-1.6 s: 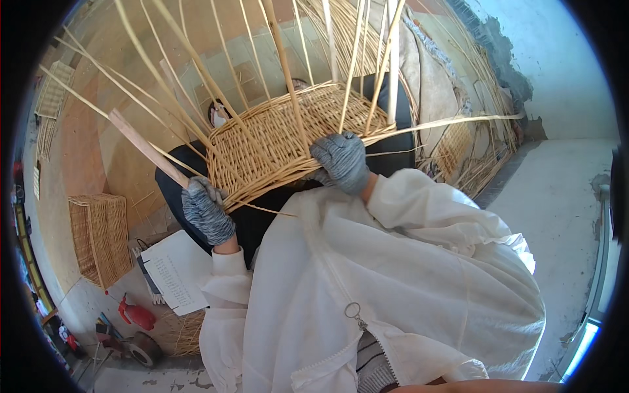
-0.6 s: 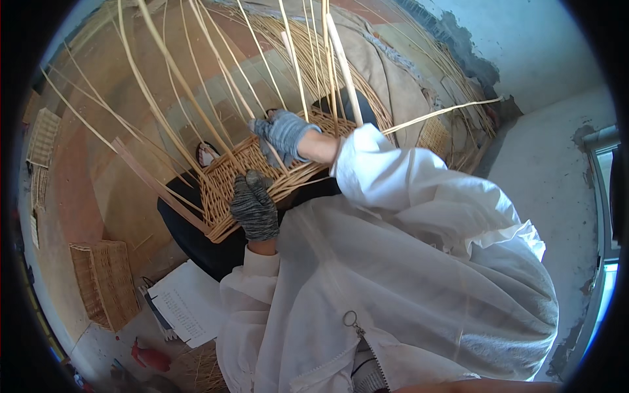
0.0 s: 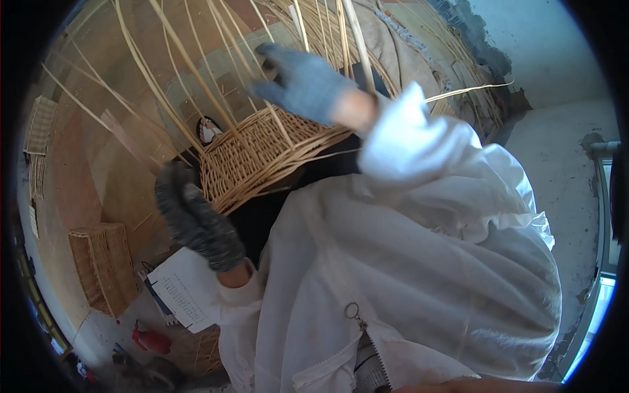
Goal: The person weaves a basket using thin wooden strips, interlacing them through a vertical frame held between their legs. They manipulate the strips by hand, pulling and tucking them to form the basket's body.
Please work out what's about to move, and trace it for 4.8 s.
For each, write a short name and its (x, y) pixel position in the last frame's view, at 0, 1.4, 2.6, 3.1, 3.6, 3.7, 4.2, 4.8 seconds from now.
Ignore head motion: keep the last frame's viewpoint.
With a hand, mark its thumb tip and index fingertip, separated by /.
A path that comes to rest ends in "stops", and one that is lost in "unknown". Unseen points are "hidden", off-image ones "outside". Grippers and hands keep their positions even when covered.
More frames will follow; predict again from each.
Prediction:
unfinished wicker basket with upright stakes: (270, 149) (280, 137) (299, 128) (274, 141) (267, 149) (272, 148) (306, 127) (287, 137)
left hand: (197, 176)/(194, 157) (225, 165)/(227, 170) (282, 189)/(278, 157) (260, 181)/(254, 161) (274, 165)/(262, 145) (281, 163)/(267, 143) (306, 174)/(278, 153) (241, 373)/(236, 373)
right hand: (257, 101)/(263, 74) (316, 184)/(314, 183) (329, 212)/(321, 203) (390, 152)/(378, 161) (365, 158)/(367, 162) (354, 163)/(356, 168) (373, 170)/(371, 171) (332, 191)/(336, 184)

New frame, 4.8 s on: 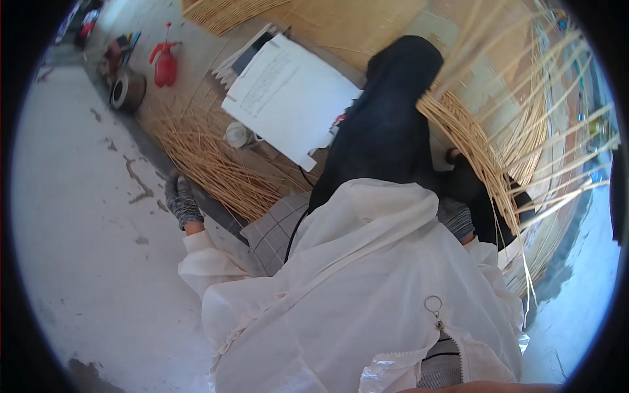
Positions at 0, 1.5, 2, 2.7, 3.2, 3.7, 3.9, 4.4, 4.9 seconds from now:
long thin willow strip: hidden hidden hidden hidden (308, 175) (520, 295) (530, 284) (516, 259) (497, 271)
left hand: (184, 182)/(180, 175) (260, 181)/(263, 180) (261, 176)/(253, 173) (273, 180)/(261, 175) (316, 172)/(312, 161) (470, 223)/(477, 217) (498, 193)/(500, 183) (462, 162)/(473, 144) (474, 158)/(466, 178)
right hand: (436, 206)/(440, 207) (459, 200)/(458, 194) (456, 204)/(456, 198) (458, 202)/(458, 197) (454, 224)/(455, 220) (511, 282)/(504, 269) (529, 281)/(523, 265) (497, 210)/(501, 202) (478, 215)/(489, 196)

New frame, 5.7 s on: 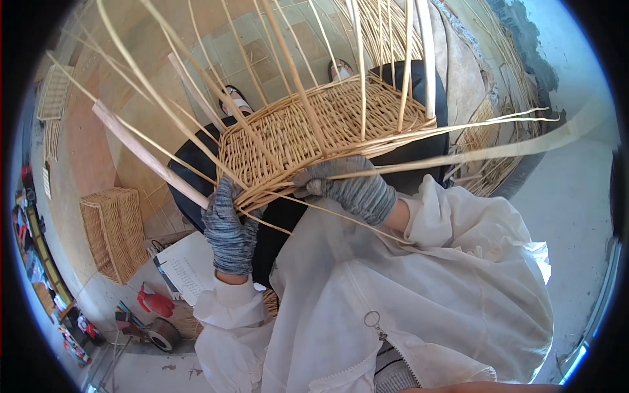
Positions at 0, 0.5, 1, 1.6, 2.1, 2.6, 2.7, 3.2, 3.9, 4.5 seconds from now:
unfinished wicker basket with upright stakes: (310, 133) (316, 136) (312, 130) (307, 137) (322, 136) (320, 131) (326, 133) (311, 141) (318, 138) (307, 136)
long thin willow strip: (428, 163) (430, 114) (442, 100) (277, 53) (427, 89) hidden hidden hidden hidden hidden
left hand: (253, 204)/(229, 177) (242, 210)/(229, 189) (279, 202)/(258, 159) (314, 142)/(292, 132) (335, 132)/(315, 116) (343, 133)/(339, 133) (347, 133)/(342, 129) (388, 151)/(375, 112) (370, 75)/(351, 32) (372, 76)/(338, 44)
right hand: (309, 188)/(300, 183) (402, 121)/(399, 117) (398, 118)/(397, 109) (280, 100)/(255, 44) (362, 151)/(358, 111) (394, 182)/(394, 169) (420, 158)/(409, 158) (383, 43)/(382, 2) (380, 160)/(390, 129) (380, 155)/(387, 130)

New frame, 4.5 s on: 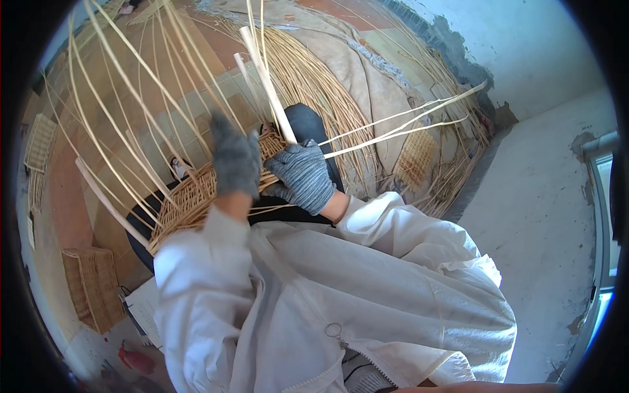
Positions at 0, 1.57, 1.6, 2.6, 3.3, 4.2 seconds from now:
unfinished wicker basket with upright stakes: (221, 187) (219, 188) (216, 188) (198, 166) (224, 115) (222, 186)
left hand: (253, 128)/(226, 110) (263, 185)/(245, 161) (262, 183)/(245, 159) (112, 191)/(121, 195) (102, 153)/(111, 154) (138, 218)/(136, 218)
right hand: (271, 188)/(272, 167) (291, 170)/(284, 148) (290, 168)/(283, 147) (287, 127)/(281, 108) (333, 87)/(328, 64) (301, 163)/(294, 142)

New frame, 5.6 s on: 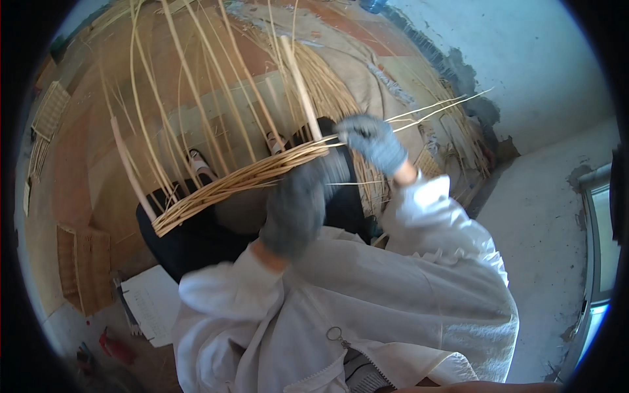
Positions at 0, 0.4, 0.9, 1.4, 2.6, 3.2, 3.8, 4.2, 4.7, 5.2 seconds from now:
unfinished wicker basket with upright stakes: (246, 177) (238, 197) (238, 185) (232, 193) (241, 210) (237, 196) (247, 190) (245, 189) (242, 192) (256, 202)
left hand: (325, 178)/(336, 161) (346, 167)/(333, 161) (184, 197)/(204, 203) (205, 209)/(223, 210) (215, 228)/(208, 220) (218, 224)/(207, 218) (218, 252)/(219, 227) (230, 246)/(221, 230) (224, 231)/(213, 231) (220, 222)/(216, 219)
right hand: (345, 139)/(342, 132) (336, 189)/(336, 180) (274, 199)/(259, 188) (225, 289)/(219, 283) (195, 215)/(173, 195) (248, 211)/(243, 176) (241, 238)/(225, 199) (240, 245)/(226, 199) (257, 203)/(262, 205) (196, 186)/(193, 167)

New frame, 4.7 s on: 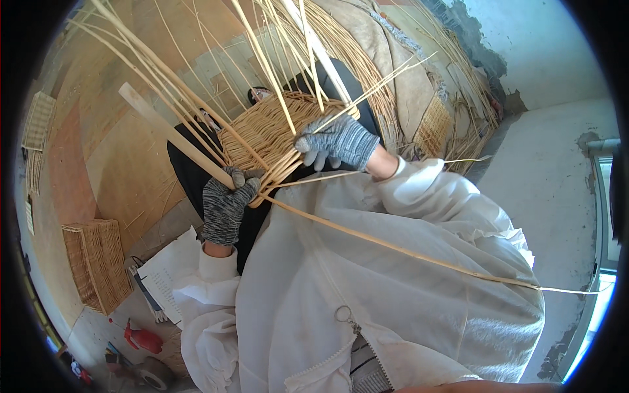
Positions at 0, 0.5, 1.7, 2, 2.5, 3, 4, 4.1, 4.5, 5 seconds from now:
unfinished wicker basket with upright stakes: (275, 136) (291, 145) (264, 129) (259, 126) (262, 130) (262, 124) (266, 135) (265, 133) (265, 131) (266, 122)
left hand: (255, 183)/(243, 185) (248, 175)/(243, 172) (217, 181)/(215, 172) (247, 204)/(220, 181) (245, 185)/(217, 182) (268, 144)/(256, 138) (261, 100)/(257, 117) (261, 103)/(257, 119) (274, 111)/(263, 110) (320, 134)/(296, 106)
right hand: (296, 145)/(300, 148) (225, 131)/(219, 111) (279, 194)/(263, 156) (287, 194)/(272, 151) (333, 106)/(334, 107) (310, 104)/(309, 92) (361, 100)/(349, 100) (362, 123)/(349, 118) (324, 115)/(314, 134) (290, 71)/(282, 61)

